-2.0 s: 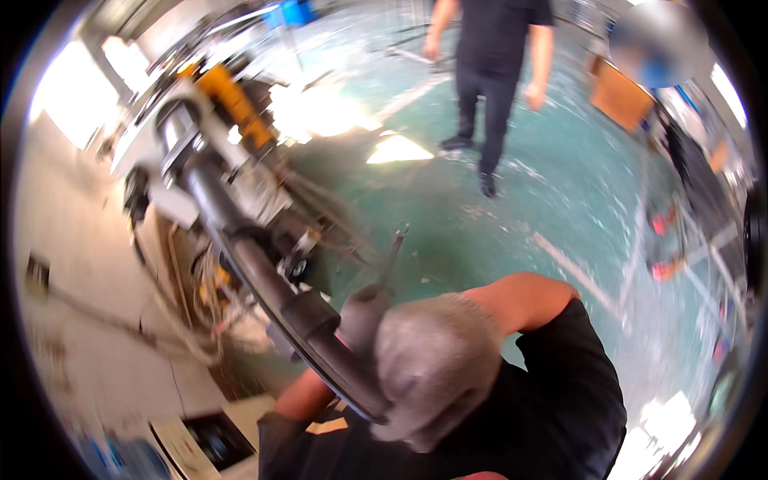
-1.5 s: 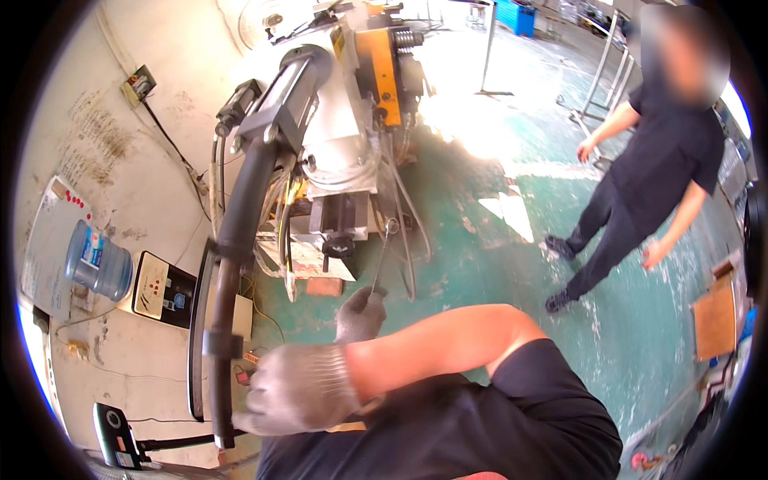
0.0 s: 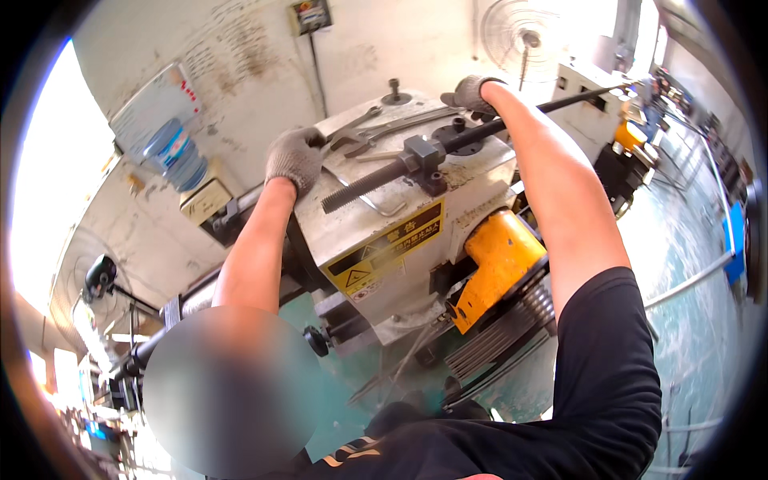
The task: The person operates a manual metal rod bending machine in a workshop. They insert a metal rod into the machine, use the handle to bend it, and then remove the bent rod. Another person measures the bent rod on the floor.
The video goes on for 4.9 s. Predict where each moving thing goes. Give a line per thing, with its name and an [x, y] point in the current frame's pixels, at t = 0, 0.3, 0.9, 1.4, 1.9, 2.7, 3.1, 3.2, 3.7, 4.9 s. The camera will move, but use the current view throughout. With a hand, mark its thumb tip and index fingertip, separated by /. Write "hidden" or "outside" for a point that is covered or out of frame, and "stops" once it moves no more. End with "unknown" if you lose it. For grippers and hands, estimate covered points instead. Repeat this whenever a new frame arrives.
dark combination wrench: [350, 125] [329, 133] [341, 126] [351, 123] [343, 126] [357, 121] [334, 134] [335, 132] [348, 122] hidden
large silver adjustable wrench: [402, 125] [413, 68] [460, 77] [470, 107] [567, 219] [377, 86] [346, 119] [341, 124] [409, 121] hidden
left hand: [318, 141]/[320, 137] [302, 148]/[303, 144] [311, 146]/[313, 142] [317, 142]/[318, 136] [312, 144]/[318, 138] [309, 146]/[313, 143] [317, 144]/[319, 139] [323, 141]/[325, 136] [317, 143]/[319, 138] [331, 390]/[337, 388]
right hand: [446, 100]/[467, 101] [435, 17]/[430, 21] outside outside/[519, 21] [701, 211]/[661, 256] outside [313, 119]/[328, 115] [347, 130]/[353, 117] [453, 156]/[436, 133] [335, 263]/[353, 194]

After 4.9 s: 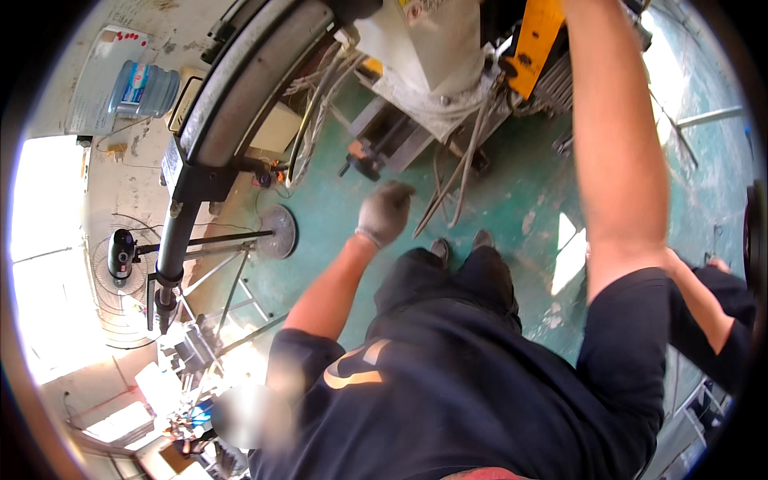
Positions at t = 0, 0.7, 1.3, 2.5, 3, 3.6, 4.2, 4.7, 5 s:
left hand: [403, 197]/[409, 192] [346, 143]/[342, 133] [364, 125]/[353, 116] stops

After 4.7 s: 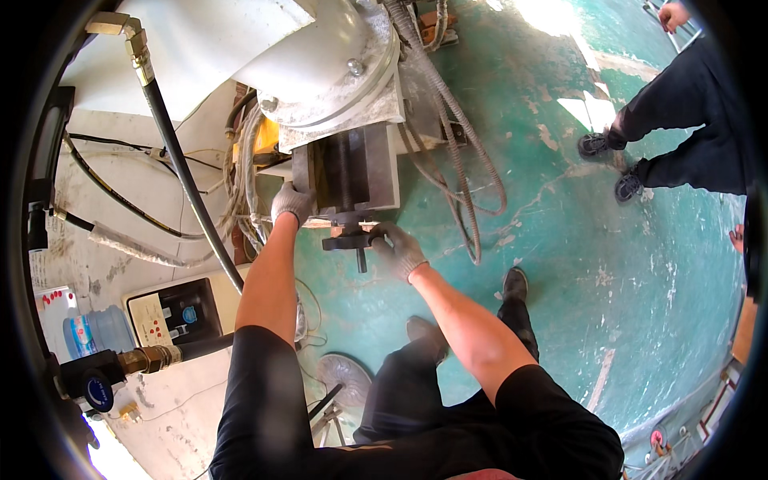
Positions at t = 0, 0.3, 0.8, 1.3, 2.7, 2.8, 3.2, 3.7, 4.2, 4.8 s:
left hand: [313, 191]/[297, 192] [313, 192]/[297, 191] [275, 211]/[271, 205] [409, 279]/[410, 275] [401, 365]/[400, 362] [396, 368]/[395, 366] [379, 393]/[377, 390] [365, 431]/[363, 428] [379, 436]/[377, 433] [396, 424]/[393, 421]
right hand: [375, 241]/[376, 231] [368, 241]/[372, 230] [379, 311]/[389, 279] [495, 353]/[498, 320] [574, 340]/[580, 327] [570, 339]/[576, 327] [572, 339]/[576, 328] [579, 343]/[582, 332] [575, 338]/[577, 329] [579, 333]/[581, 325]

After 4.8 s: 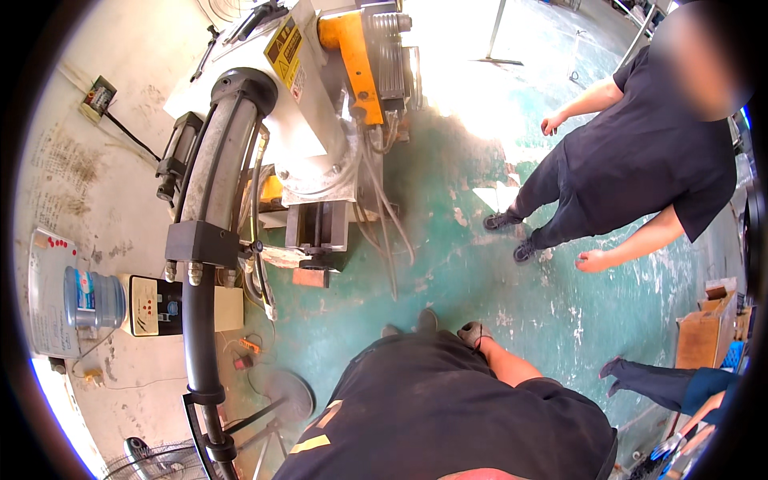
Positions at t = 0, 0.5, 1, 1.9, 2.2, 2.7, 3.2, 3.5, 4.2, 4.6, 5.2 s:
dark combination wrench: [205, 54] [205, 54] [205, 54] [205, 54] [205, 54] [205, 54] [205, 54] [205, 54] [205, 54] [192, 76] [167, 127]
left hand: [332, 404]/[330, 405] [334, 403]/[331, 403] [330, 399]/[327, 400] [341, 379]/[339, 379] [340, 373]/[338, 371] [352, 257]/[357, 248] [247, 128]/[248, 109] [229, 117]/[229, 105] [231, 115]/[226, 106] [344, 207]/[344, 195] [316, 358]/[313, 355]
right hand: [459, 332]/[463, 331] [457, 333]/[463, 331] [455, 330]/[461, 328] [461, 329]/[466, 327] [456, 324]/[461, 322] [326, 73]/[323, 65] [270, 19]/[252, 11] [265, 21]/[250, 15] [268, 18]/[253, 21] [179, 91]/[182, 79] [190, 54]/[196, 48]

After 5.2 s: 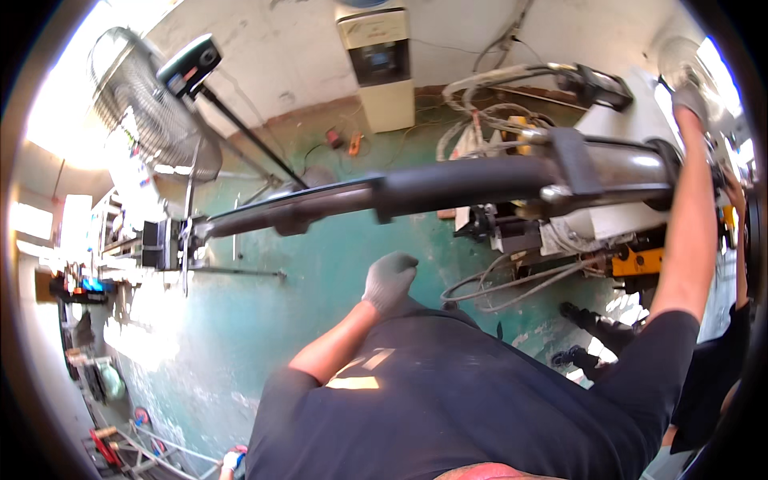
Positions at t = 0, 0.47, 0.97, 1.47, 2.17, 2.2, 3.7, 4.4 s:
dark combination wrench: [672, 126] [643, 129] [533, 120] [383, 377] [446, 115] [449, 111] [546, 175] [542, 179]
left hand: [414, 266]/[416, 260] [342, 206]/[350, 200] [374, 200]/[381, 198] [404, 172]/[409, 175] [441, 93]/[446, 95] [445, 88]/[450, 89] [481, 79]/[481, 81] [481, 85]/[479, 87]
right hand: [682, 86]/[684, 88] [611, 117]/[599, 102] [467, 133]/[476, 142] [424, 325]/[435, 319] [452, 125]/[456, 126] [454, 126]/[459, 127] [552, 177]/[553, 185] [546, 181]/[545, 191]

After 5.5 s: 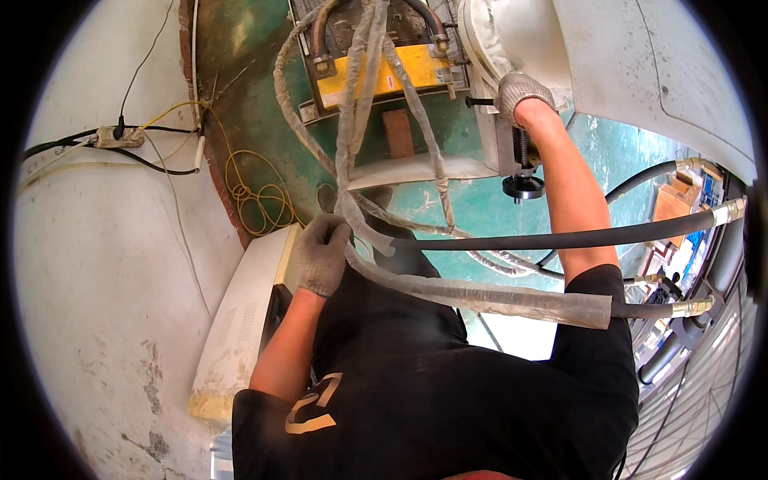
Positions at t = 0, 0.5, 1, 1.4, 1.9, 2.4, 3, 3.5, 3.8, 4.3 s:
dark combination wrench: [488, 102] [481, 133] [503, 128] [494, 112] [478, 135] [503, 130] [493, 110] [481, 132] [476, 137] [498, 114]
left hand: [345, 228]/[345, 223] [350, 227]/[348, 223] [366, 224]/[365, 220] [355, 227]/[353, 224] [351, 226]/[350, 223] [363, 228]/[362, 224] [350, 230]/[350, 227] [359, 223]/[358, 220] stops
right hand: [508, 100]/[510, 96] [484, 155]/[488, 158] [515, 142]/[519, 143] [506, 116]/[512, 118] [477, 152]/[483, 158] [512, 137]/[515, 137] [505, 113]/[510, 114] [485, 149]/[489, 151] [478, 158]/[482, 158] [511, 120]/[515, 119]

